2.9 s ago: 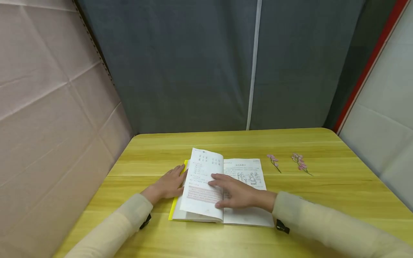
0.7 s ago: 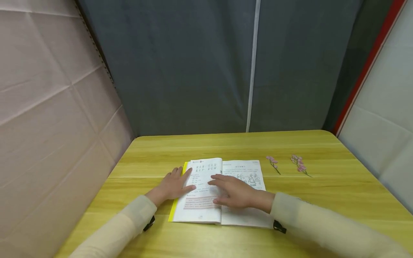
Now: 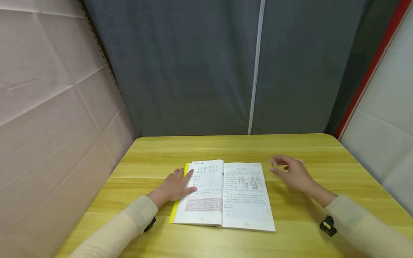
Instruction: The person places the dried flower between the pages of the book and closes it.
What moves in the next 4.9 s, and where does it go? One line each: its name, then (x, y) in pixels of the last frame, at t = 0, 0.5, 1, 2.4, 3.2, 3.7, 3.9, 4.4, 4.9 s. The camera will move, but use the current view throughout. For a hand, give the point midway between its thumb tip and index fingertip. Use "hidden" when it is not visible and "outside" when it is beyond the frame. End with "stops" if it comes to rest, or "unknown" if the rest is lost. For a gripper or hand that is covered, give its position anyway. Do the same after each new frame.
larger pink dried flower sprig: hidden (300, 166) (300, 166) (301, 167) (286, 161) (261, 164) (252, 167) (240, 175) (233, 181)
right hand: (273, 164) (303, 166) (304, 172) (306, 170) (291, 163) (265, 168) (257, 171) (244, 181) (236, 187)

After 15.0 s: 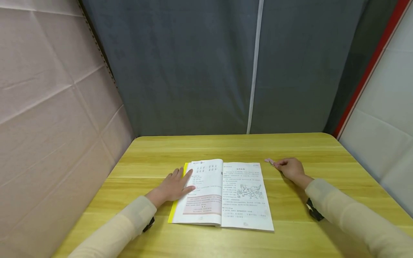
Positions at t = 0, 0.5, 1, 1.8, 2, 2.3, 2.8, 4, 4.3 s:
smaller pink dried flower sprig: (272, 163) (271, 163) (271, 164) (269, 159) (266, 157) (256, 160) (237, 171) (233, 184) (233, 184)
right hand: (278, 167) (279, 167) (277, 168) (275, 165) (270, 164) (260, 167) (241, 178) (237, 187) (243, 186)

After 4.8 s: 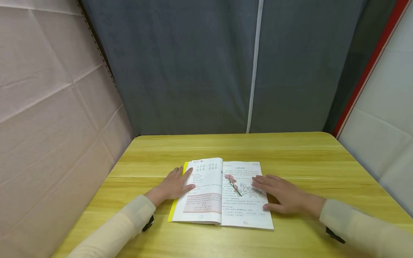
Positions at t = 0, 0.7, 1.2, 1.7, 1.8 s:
left hand: (193, 178) (193, 174) (191, 164) (207, 154) (213, 153)

